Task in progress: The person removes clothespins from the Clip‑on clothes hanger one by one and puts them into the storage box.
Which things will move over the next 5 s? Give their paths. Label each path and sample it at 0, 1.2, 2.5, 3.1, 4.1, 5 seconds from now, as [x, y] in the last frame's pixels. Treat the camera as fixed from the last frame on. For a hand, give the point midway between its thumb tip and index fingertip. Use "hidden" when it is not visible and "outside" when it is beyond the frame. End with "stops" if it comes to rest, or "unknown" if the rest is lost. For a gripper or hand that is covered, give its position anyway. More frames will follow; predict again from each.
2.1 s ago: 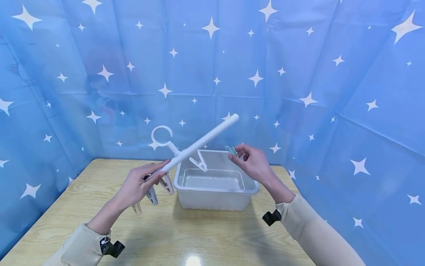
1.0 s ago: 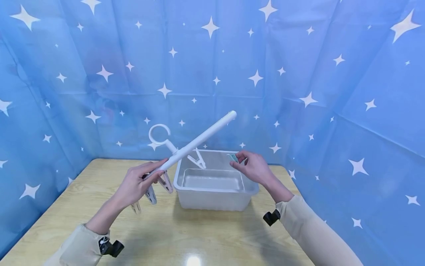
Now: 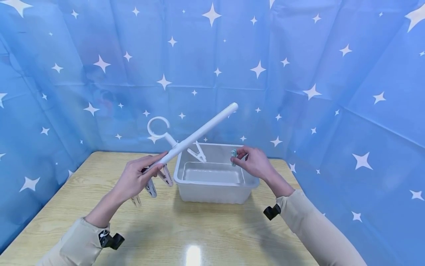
white clip-on clothes hanger: [182, 146] [182, 146] [185, 147] [187, 147] [189, 150] [190, 152]
green clothespin: [234, 154] [218, 181] stops
white clothespin: [199, 154] [199, 154] [203, 155] [205, 155] [209, 158] [210, 160]
left hand: [168, 160] [169, 160] [173, 161] [176, 161] [178, 162] [179, 164]
right hand: [238, 158] [236, 155] [224, 152] [220, 152] [211, 151] [208, 155]

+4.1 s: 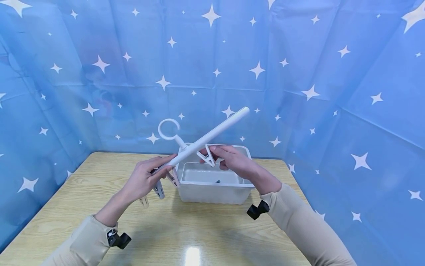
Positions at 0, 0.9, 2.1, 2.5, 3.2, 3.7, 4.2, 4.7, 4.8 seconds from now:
white clothespin: [209, 158] [210, 160] [214, 154] [214, 153] [213, 152] [211, 147] stops

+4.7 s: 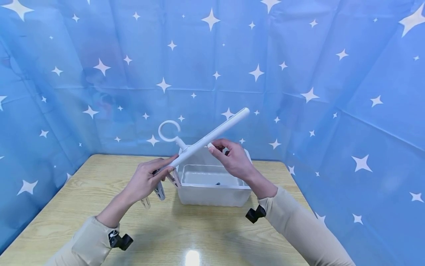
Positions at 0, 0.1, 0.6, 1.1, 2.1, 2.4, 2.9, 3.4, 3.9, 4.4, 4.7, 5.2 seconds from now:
white clothespin: [211, 149] [211, 149] [211, 147] [213, 147] [214, 147] [216, 147] [220, 148] [222, 148] [224, 149] stops
right hand: [214, 149] [214, 149] [214, 149] [217, 151] [216, 148] [218, 148] [222, 149] [224, 149] [226, 150] [227, 153] stops

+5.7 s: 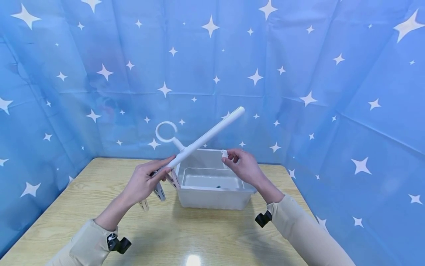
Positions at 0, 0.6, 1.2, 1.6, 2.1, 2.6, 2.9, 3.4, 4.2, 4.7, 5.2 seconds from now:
white clothespin: [224, 154] [226, 157] [208, 187] stops
right hand: [228, 159] [229, 161] [230, 159] [229, 158] [228, 158] [227, 158] [227, 157] [226, 155] [225, 152] stops

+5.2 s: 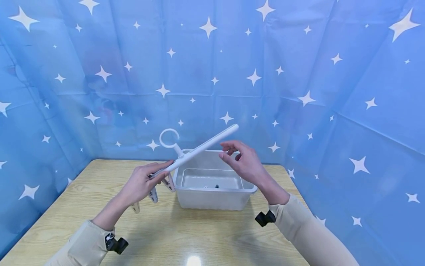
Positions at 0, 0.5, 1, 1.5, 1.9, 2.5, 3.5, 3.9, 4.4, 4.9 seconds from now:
white clip-on clothes hanger: [185, 158] [185, 160] [186, 164] [187, 166] [188, 168] [189, 170] [188, 172] [189, 174] [189, 176] [190, 177]
pale orange clothespin: [136, 208] [134, 208] [133, 210] [132, 210] [131, 211] [130, 211] [127, 212] [125, 212] [128, 211] [128, 210]
left hand: [176, 168] [175, 169] [177, 171] [178, 174] [178, 175] [178, 176] [178, 178] stops
right hand: [225, 150] [225, 149] [225, 148] [225, 149] [225, 149] [225, 150] [223, 161] [224, 167] [224, 172] [224, 174]

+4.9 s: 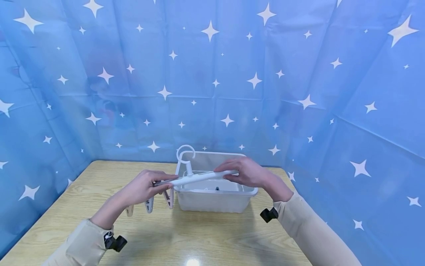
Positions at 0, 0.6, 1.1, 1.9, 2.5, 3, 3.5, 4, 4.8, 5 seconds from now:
white clip-on clothes hanger: [191, 179] [192, 176] [194, 170] [200, 154] [203, 147] stops
pale orange clothespin: [129, 211] [131, 207] [136, 184] [142, 152] [145, 146] [147, 143] [145, 144] [143, 146] [137, 149] [138, 148]
left hand: [180, 182] [178, 178] [173, 169] [169, 165] [166, 162] [155, 154] [147, 143] [146, 142] stops
right hand: [225, 176] [226, 175] [227, 170] [232, 160] [235, 156] stops

